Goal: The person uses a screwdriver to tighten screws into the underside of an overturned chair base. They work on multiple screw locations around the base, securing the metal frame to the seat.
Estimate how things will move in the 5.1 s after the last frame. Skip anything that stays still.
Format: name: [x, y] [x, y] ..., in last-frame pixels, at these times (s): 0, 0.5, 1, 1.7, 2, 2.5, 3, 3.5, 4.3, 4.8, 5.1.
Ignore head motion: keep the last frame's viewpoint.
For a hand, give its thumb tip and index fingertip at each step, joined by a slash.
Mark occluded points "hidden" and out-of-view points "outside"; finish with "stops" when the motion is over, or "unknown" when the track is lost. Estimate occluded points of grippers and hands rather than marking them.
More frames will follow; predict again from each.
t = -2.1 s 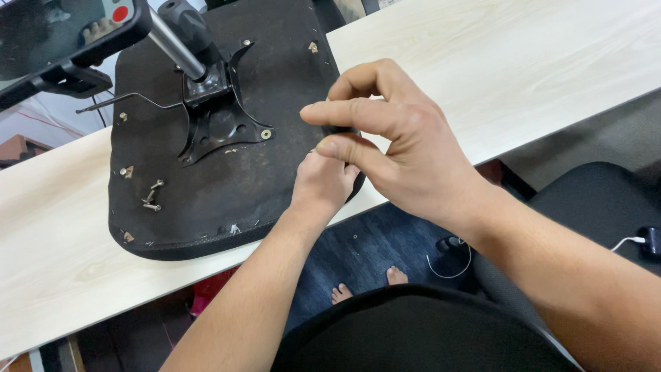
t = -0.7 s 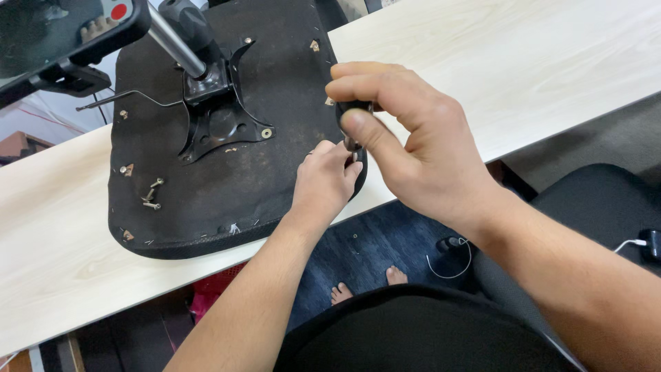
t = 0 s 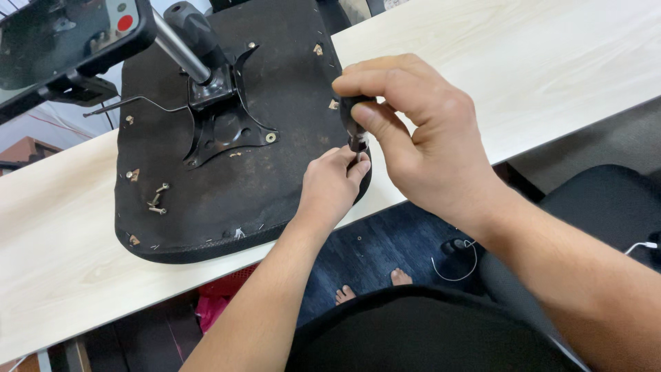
black-handled screwdriver: [354, 122] [356, 113] [358, 113] [362, 109] [357, 114] [353, 110] [350, 111] [345, 114] [349, 120] [348, 115] [350, 123]
left hand: [366, 161]/[362, 162] [363, 165]/[362, 161] [265, 118]/[211, 49] [353, 125]/[332, 68] [373, 133]/[360, 117] [364, 131]/[357, 117] [369, 139]/[351, 119] [365, 143]/[356, 118] stops
right hand: [361, 108]/[344, 90] [360, 99]/[344, 72] [346, 98]/[344, 72] [363, 89]/[352, 63] [359, 93]/[350, 77] [362, 100]/[346, 69] [355, 108]/[343, 77] [347, 116]/[339, 80] [358, 118]/[337, 93] [350, 121]/[336, 88] [349, 118]/[332, 93]

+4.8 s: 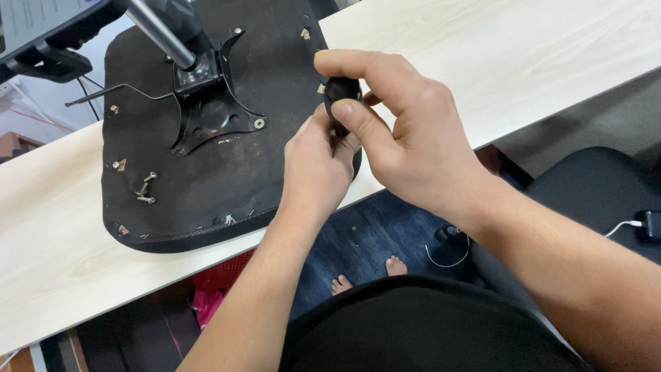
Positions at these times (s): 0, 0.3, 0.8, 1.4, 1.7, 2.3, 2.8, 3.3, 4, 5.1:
black-handled screwdriver: [341, 105] [343, 114] [341, 112] [341, 104] [347, 114] [353, 120] [356, 108] [352, 111] [344, 97] [346, 104]
left hand: [358, 129]/[346, 110] [360, 132]/[347, 114] [360, 131]/[345, 114] [357, 131]/[348, 109] [364, 134]/[351, 118] [366, 136]/[356, 111] [366, 135]/[350, 119] [368, 135]/[349, 116] [354, 129]/[347, 113] [357, 128]/[336, 119]
right hand: [343, 110]/[327, 77] [341, 108]/[324, 82] [344, 106]/[321, 79] [342, 104]/[325, 67] [332, 107]/[323, 80] [349, 97]/[329, 81] [349, 90]/[336, 64] [342, 90]/[331, 66] [352, 91]/[335, 61] [343, 110]/[330, 74]

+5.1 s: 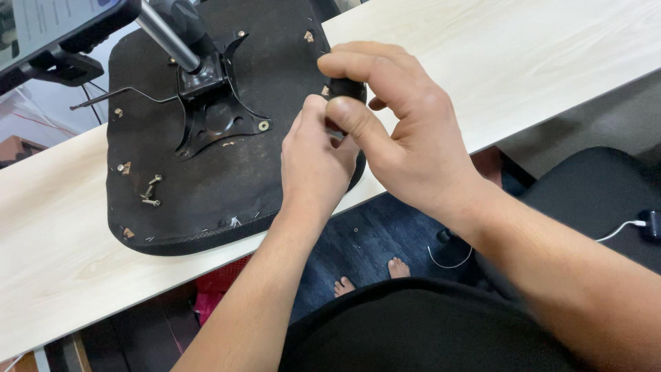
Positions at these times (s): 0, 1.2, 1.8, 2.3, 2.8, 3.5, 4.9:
left hand: [356, 127]/[335, 119] [370, 130]/[350, 106] [369, 127]/[351, 103] [366, 128]/[352, 104] [371, 129]/[350, 104] [364, 127]/[352, 105] [363, 125]/[352, 103]
right hand: [342, 110]/[329, 74] [344, 96]/[337, 64] [350, 79]/[338, 62] [347, 88]/[334, 63] [338, 91]/[332, 73] [356, 86]/[338, 68] [347, 96]/[327, 73]

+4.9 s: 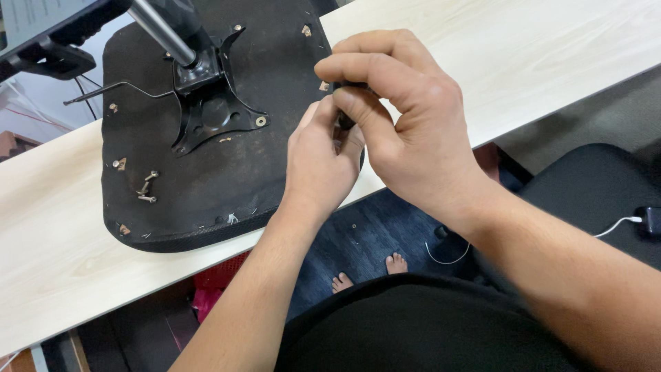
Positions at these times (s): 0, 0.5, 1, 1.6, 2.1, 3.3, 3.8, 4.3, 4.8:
black-handled screwdriver: [346, 109] [347, 109] [347, 98] [347, 98] [347, 88] [339, 95] [345, 96] [350, 92] [351, 100]
left hand: [363, 123]/[352, 99] [363, 122]/[350, 107] [360, 121]/[341, 110] [363, 121]/[348, 101] [350, 118]/[346, 93] [358, 128]/[341, 109] [357, 131]/[342, 114] [362, 131]/[346, 110] [368, 127]/[350, 90]
right hand: [345, 93]/[325, 69] [326, 101]/[321, 83] [334, 95]/[326, 59] [333, 85]/[325, 62] [340, 89]/[333, 55] [342, 93]/[331, 54] [342, 95]/[337, 58] [344, 96]/[334, 52] [334, 104]/[331, 74]

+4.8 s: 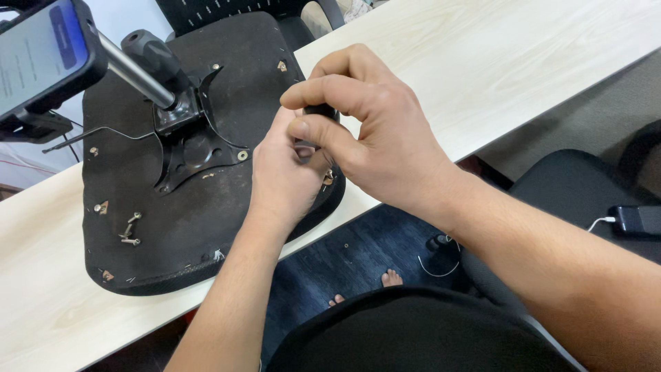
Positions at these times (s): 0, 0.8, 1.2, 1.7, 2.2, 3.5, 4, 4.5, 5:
black-handled screwdriver: [316, 124] [310, 123] [313, 129] [312, 130] [315, 123] [307, 132] [308, 121] [297, 121] [300, 121]
left hand: [337, 147]/[318, 114] [331, 148]/[322, 123] [336, 145]/[322, 123] [332, 148]/[321, 117] [336, 144]/[319, 133] [337, 141]/[328, 115] [336, 140]/[323, 121] [328, 141]/[316, 118] [328, 142]/[318, 126]
right hand: [295, 129]/[290, 103] [311, 121]/[287, 91] [302, 124]/[286, 102] [299, 126]/[284, 105] [300, 125]/[286, 94] [307, 115]/[284, 99] [299, 115]/[285, 88] [295, 112]/[280, 91] [295, 113]/[283, 94]

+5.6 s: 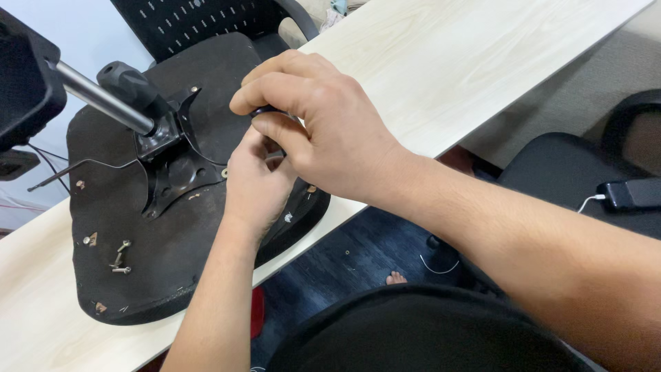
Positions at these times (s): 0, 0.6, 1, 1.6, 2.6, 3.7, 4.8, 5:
black-handled screwdriver: [270, 128] [265, 134] [268, 134] [259, 138] [285, 123] [256, 140] [269, 133] [272, 132]
small silver screw: hidden hidden hidden hidden [307, 184] hidden [331, 165] [334, 163]
left hand: [306, 150]/[299, 129] [298, 154]/[295, 134] [298, 156]/[284, 133] [301, 158]/[295, 142] [310, 158]/[295, 147] [295, 163]/[290, 150] [321, 157]/[301, 154] [324, 157]/[303, 150]
right hand: [260, 115]/[245, 103] [261, 122]/[241, 110] [250, 135]/[239, 115] [255, 139]/[235, 113] [265, 102]/[258, 81] [225, 139]/[211, 118] [244, 91]/[226, 110] [247, 86]/[233, 107]

